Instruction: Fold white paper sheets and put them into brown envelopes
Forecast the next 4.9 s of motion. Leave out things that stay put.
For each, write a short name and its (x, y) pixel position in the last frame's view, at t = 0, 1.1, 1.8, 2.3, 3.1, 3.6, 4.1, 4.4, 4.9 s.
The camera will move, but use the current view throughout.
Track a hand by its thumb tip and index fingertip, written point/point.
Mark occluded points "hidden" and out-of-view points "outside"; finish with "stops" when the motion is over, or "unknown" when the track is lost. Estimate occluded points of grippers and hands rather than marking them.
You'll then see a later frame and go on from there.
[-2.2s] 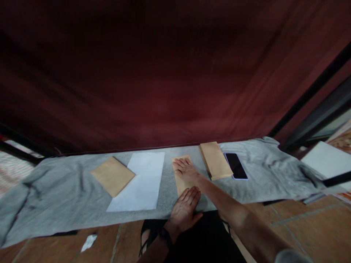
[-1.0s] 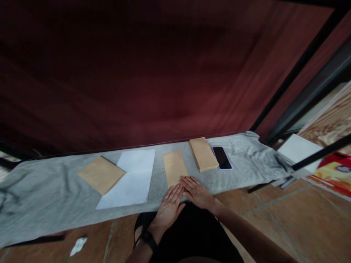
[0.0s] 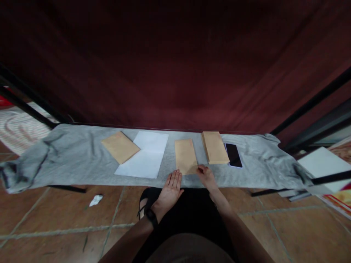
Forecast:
brown envelope: (186, 156) (216, 146) stops
white paper sheet: (146, 154) (146, 154) (146, 154) (146, 154) (145, 154) (178, 167) (186, 162) (185, 157) (185, 157)
left hand: (181, 189)/(183, 174) (176, 186)/(182, 175) (176, 185)/(181, 174) (168, 178)/(163, 166) (156, 173)/(158, 164) (198, 188)/(199, 176) (177, 186)/(184, 175) (177, 182)/(184, 171) (183, 168)/(180, 157)
right hand: (197, 170)/(196, 170) (222, 158)/(224, 159) (225, 157)/(228, 155) (224, 162)/(230, 157) (202, 170)/(200, 165) (198, 172)/(197, 164) (204, 169)/(203, 161) (194, 167)/(191, 159) (180, 166)/(180, 158)

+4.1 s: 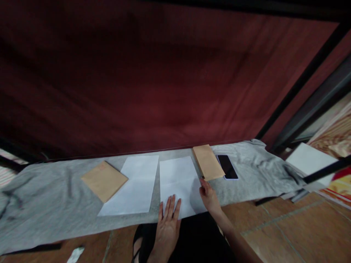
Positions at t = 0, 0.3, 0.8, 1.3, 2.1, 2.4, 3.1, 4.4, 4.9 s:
left hand: (174, 216)/(181, 201) (174, 211)/(180, 196) (179, 192)/(174, 180) (173, 198)/(165, 186) (175, 175)/(174, 166) (171, 171)/(166, 164) (172, 167)/(168, 159) (168, 224)/(178, 215) (159, 218)/(161, 209)
right hand: (201, 189)/(199, 180) (190, 189)/(186, 180) (176, 191)/(174, 180) (192, 193)/(193, 180) (178, 173)/(176, 167) (180, 168)/(181, 161) (180, 162)/(182, 156) (212, 206)/(200, 202) (206, 203)/(203, 207)

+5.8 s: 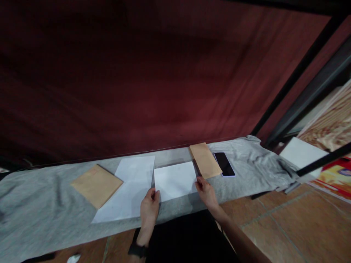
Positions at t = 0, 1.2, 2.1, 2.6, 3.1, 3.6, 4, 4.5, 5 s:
left hand: (157, 192)/(158, 190) (158, 193)/(159, 187) (189, 205)/(185, 191) (176, 207)/(167, 193) (175, 207)/(162, 195) (175, 207)/(162, 195) (179, 201)/(170, 188) (183, 195)/(174, 183) (173, 195)/(162, 185)
right hand: (198, 184)/(196, 180) (170, 204)/(169, 192) (188, 200)/(185, 188) (190, 201)/(190, 187) (191, 197)/(191, 184) (179, 193)/(177, 183) (185, 191)/(185, 180) (185, 190)/(184, 180) (189, 192)/(192, 180)

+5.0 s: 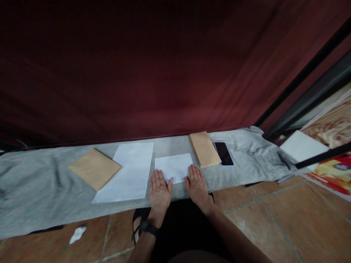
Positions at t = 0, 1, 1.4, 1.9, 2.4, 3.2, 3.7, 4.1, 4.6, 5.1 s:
left hand: (171, 181)/(160, 171) (169, 181)/(160, 170) (185, 175)/(180, 165) (175, 172)/(166, 163) (168, 173)/(161, 164) (168, 174)/(160, 165) (184, 167)/(178, 158) (173, 167)/(165, 159) (167, 178)/(158, 169) (166, 179)/(158, 169)
right hand: (186, 179)/(190, 168) (180, 172)/(182, 162) (182, 173)/(183, 162) (181, 172)/(183, 162) (176, 169)/(176, 161) (182, 167)/(184, 158) (185, 167)/(184, 159) (182, 167)/(184, 158) (182, 168)/(184, 158) (189, 174)/(190, 165)

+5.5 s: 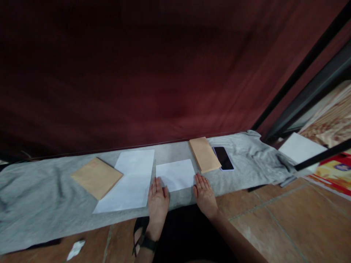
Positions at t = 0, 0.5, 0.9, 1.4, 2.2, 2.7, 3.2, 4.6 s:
white paper sheet: (175, 175) (174, 176) (174, 167) (179, 175) (176, 175) stops
left hand: (164, 188)/(158, 179) (162, 185)/(156, 174) (171, 178)/(167, 169) (168, 188)/(160, 175) (185, 195)/(181, 181) (181, 197)/(171, 183) (178, 197)/(164, 185) (182, 184)/(175, 174)
right hand: (196, 188)/(195, 176) (191, 191)/(191, 177) (183, 179)/(178, 172) (183, 185)/(180, 187) (182, 197)/(176, 185) (188, 194)/(187, 181) (196, 193)/(196, 181) (187, 187)/(183, 177)

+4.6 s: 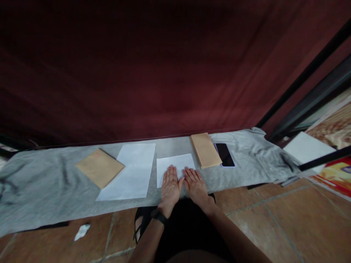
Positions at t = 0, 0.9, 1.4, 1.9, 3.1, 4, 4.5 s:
left hand: (182, 178)/(175, 168) (168, 181)/(160, 172) (168, 181)/(160, 172) (173, 178)/(165, 168) (170, 174)/(162, 165) (178, 170)/(175, 162) (172, 169)/(167, 161)
right hand: (186, 181)/(183, 171) (178, 178)/(177, 168) (178, 175)/(178, 166) (183, 175)/(186, 165) (180, 172)/(182, 163) stops

